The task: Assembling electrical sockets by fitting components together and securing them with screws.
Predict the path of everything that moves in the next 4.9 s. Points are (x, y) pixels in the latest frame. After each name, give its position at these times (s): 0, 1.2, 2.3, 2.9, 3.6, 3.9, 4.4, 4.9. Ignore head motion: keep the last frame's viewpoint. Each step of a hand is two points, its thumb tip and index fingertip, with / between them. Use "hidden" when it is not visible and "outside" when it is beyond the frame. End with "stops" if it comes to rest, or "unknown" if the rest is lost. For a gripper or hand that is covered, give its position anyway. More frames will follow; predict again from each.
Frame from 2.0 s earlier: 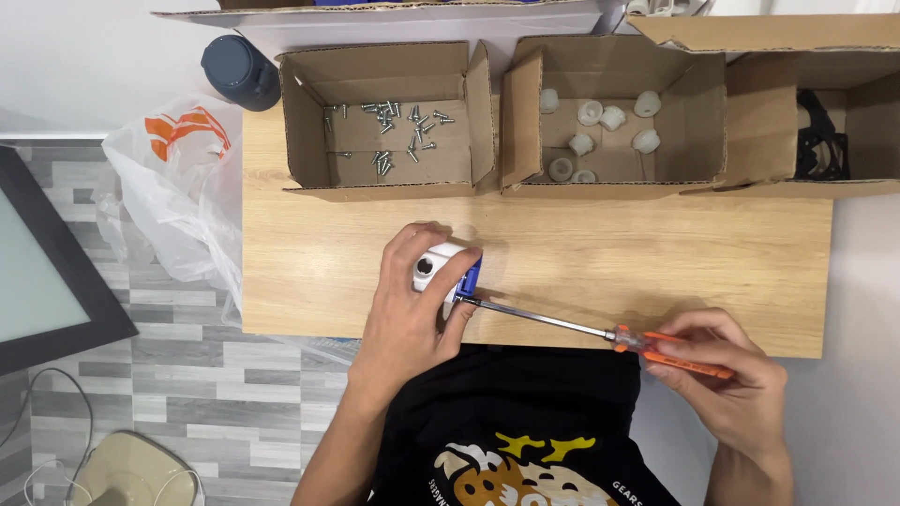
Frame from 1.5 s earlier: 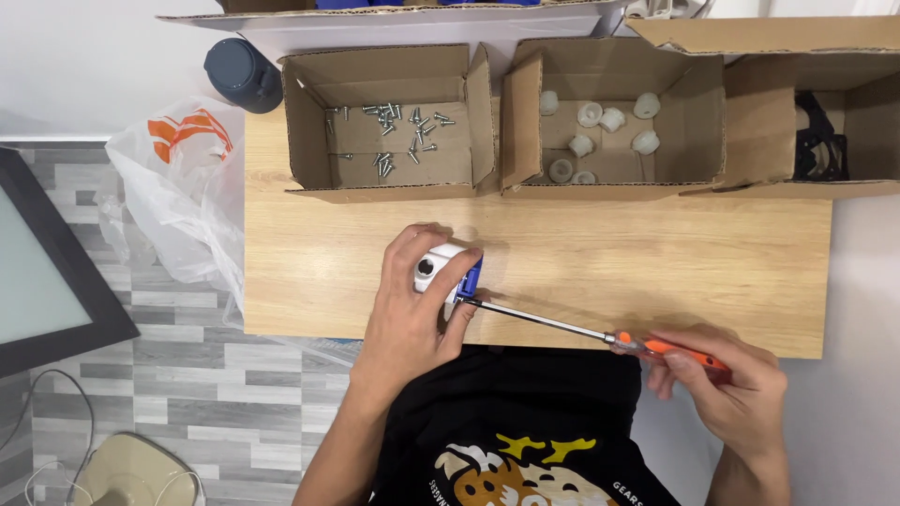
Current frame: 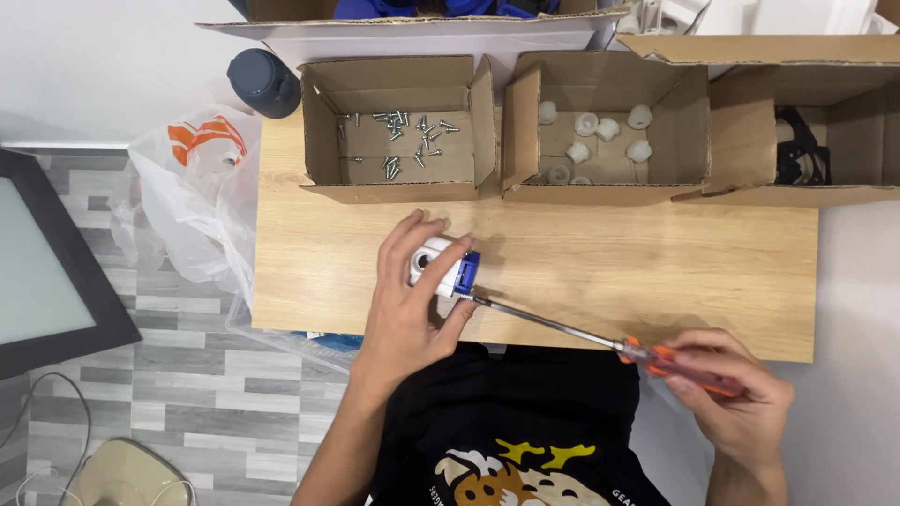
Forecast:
orange-handled screwdriver: (619, 347) (608, 329) (608, 338) (601, 336) (603, 356) (610, 354) (614, 347) (614, 345)
small metal screw: (465, 295) (366, 217) hidden hidden hidden hidden hidden hidden
left hand: (479, 295)/(467, 242) (345, 218)/(373, 204) (485, 283)/(474, 241) (485, 279)/(467, 251) (486, 290)/(464, 275) stops
right hand: (667, 378)/(676, 358) (648, 365)/(649, 343) (660, 373)/(655, 345) (656, 359)/(637, 339) (655, 390)/(647, 355) (634, 397)/(649, 378) (660, 376)/(660, 346) (698, 351)/(652, 339)

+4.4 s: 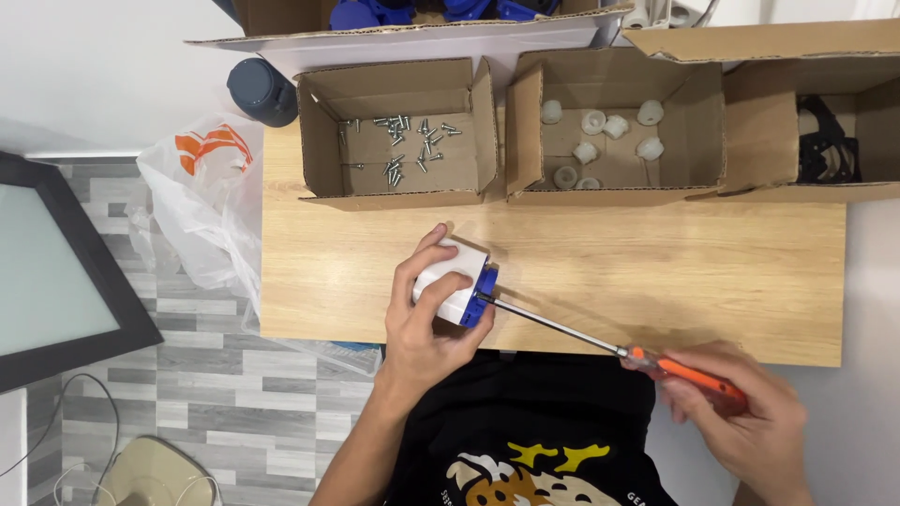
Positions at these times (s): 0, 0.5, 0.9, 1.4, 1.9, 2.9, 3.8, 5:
white and blue electrical socket: (457, 282) (456, 281) (456, 280) (455, 281) (455, 281) (455, 283) (454, 282) (450, 319)
orange-handled screwdriver: (623, 353) (623, 350) (629, 344) (630, 345) (625, 349) (637, 351) (626, 352) (611, 330)
small metal screw: hidden hidden hidden hidden (477, 294) (478, 296) (478, 295) (455, 288)
left hand: (489, 294)/(470, 282) (487, 294)/(468, 282) (487, 293)/(466, 281) (488, 294)/(467, 280) (487, 295)/(465, 281) (487, 295)/(466, 281) (487, 294)/(465, 280) (447, 301)/(461, 269)
right hand: (671, 383)/(671, 352) (711, 357)/(663, 343) (677, 387)/(693, 392) (688, 380)/(698, 349) (689, 367)/(676, 349) (684, 398)/(709, 382) (708, 368)/(667, 355) (678, 365)/(669, 338)

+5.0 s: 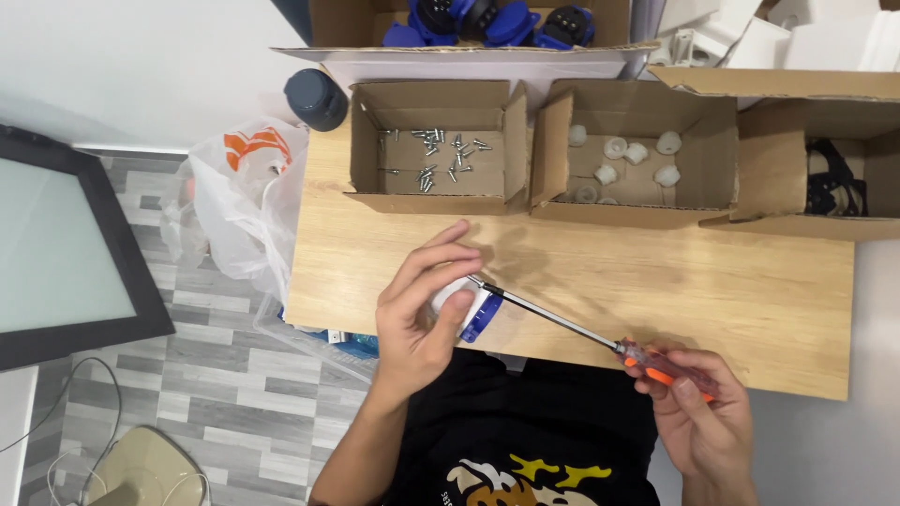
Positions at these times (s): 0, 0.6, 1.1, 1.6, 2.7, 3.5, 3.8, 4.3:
orange-handled screwdriver: (616, 346) (647, 340) (627, 354) (622, 361) (616, 367) (625, 360) (627, 357) (628, 353)
left hand: (468, 290)/(482, 263) (380, 177)/(388, 160) (502, 338)/(487, 265) (502, 320)/(493, 272) (499, 317)/(485, 286) (492, 317)/(497, 280) (503, 325)/(496, 279) (502, 321)/(504, 280)
right hand: (680, 384)/(672, 357) (707, 384)/(702, 360) (691, 394)/(688, 371) (687, 399)/(683, 377) (650, 405)/(666, 378) (695, 394)/(684, 349) (674, 395)/(687, 363) (689, 377)/(674, 355)

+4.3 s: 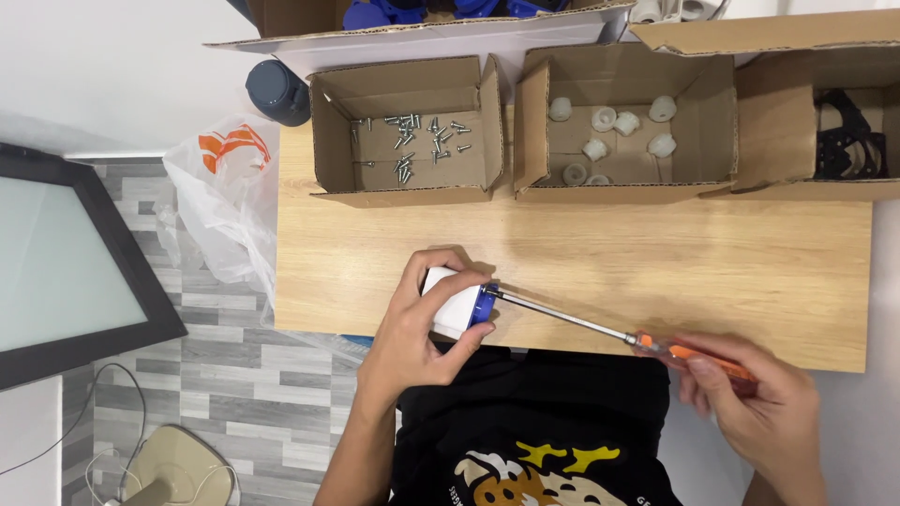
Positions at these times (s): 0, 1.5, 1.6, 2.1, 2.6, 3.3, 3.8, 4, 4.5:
white and blue electrical socket: (457, 304) (457, 305) (457, 306) (456, 307) (456, 308) (457, 309) (458, 313) (456, 319) (449, 340)
orange-handled screwdriver: (630, 339) (639, 335) (642, 332) (637, 336) (644, 333) (644, 341) (640, 358) stops
left hand: (490, 321)/(489, 276) (488, 322)/(489, 280) (489, 323)/(490, 281) (487, 324)/(488, 280) (488, 326)/(490, 283) (489, 324)/(489, 282) (491, 323)/(496, 285) (490, 327)/(495, 295) (483, 341)/(492, 310)
right hand: (695, 361)/(679, 338) (710, 351)/(695, 335) (691, 365)/(711, 326) (709, 347)/(690, 342) (685, 383)/(711, 322) (689, 381)/(705, 328) (683, 395)/(692, 400) (674, 402)/(695, 353) (689, 404)/(691, 423)

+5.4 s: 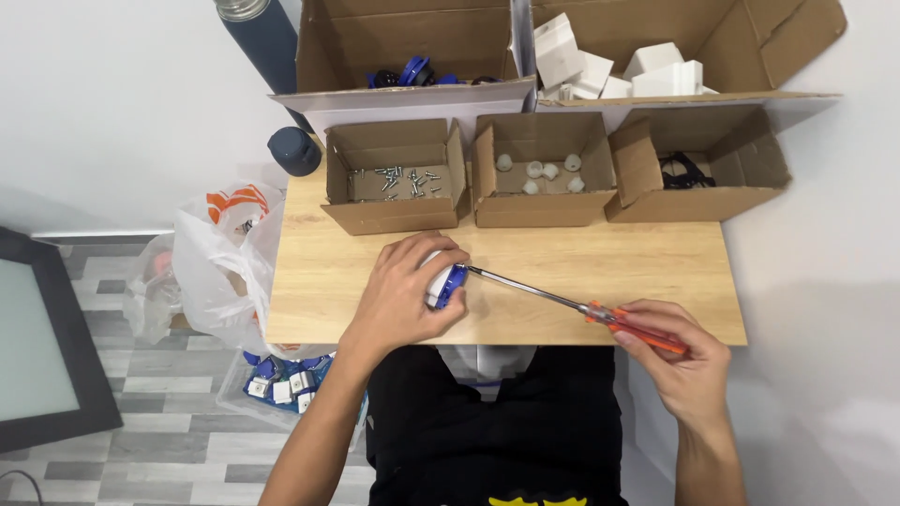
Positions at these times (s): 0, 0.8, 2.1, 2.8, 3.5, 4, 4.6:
white and blue electrical socket: (444, 281) (441, 257) (431, 266) (432, 277) (446, 287) stops
orange-handled screwdriver: (582, 308) (590, 283) (574, 279) (590, 315) (593, 336) stops
left hand: (461, 293)/(465, 260) (471, 269)/(472, 265) (444, 297)/(437, 236) (456, 306)/(441, 279) (474, 287)/(456, 255) stops
right hand: (618, 338)/(627, 318) (626, 307)/(639, 289) (607, 301)/(614, 286) (646, 339)/(681, 329) (651, 354)/(677, 345) (641, 350)/(664, 342) (641, 348)/(663, 341)

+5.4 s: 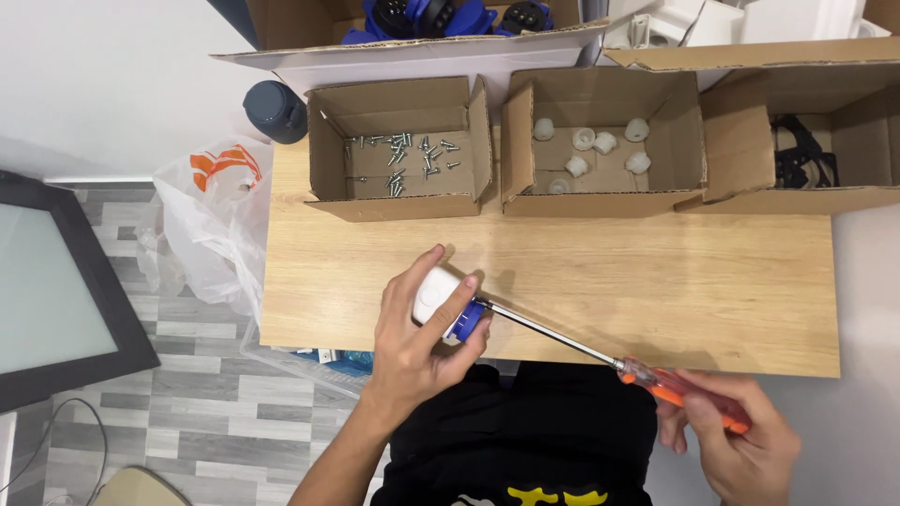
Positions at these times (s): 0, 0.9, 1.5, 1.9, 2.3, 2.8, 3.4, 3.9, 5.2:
right hand: (692, 396)/(685, 376) (651, 413)/(671, 385) (657, 411)/(665, 412) (671, 397)/(662, 372) (645, 414)/(669, 385) (655, 407)/(673, 387) (665, 403)/(672, 366) (680, 386)/(657, 365) (650, 414)/(673, 358)

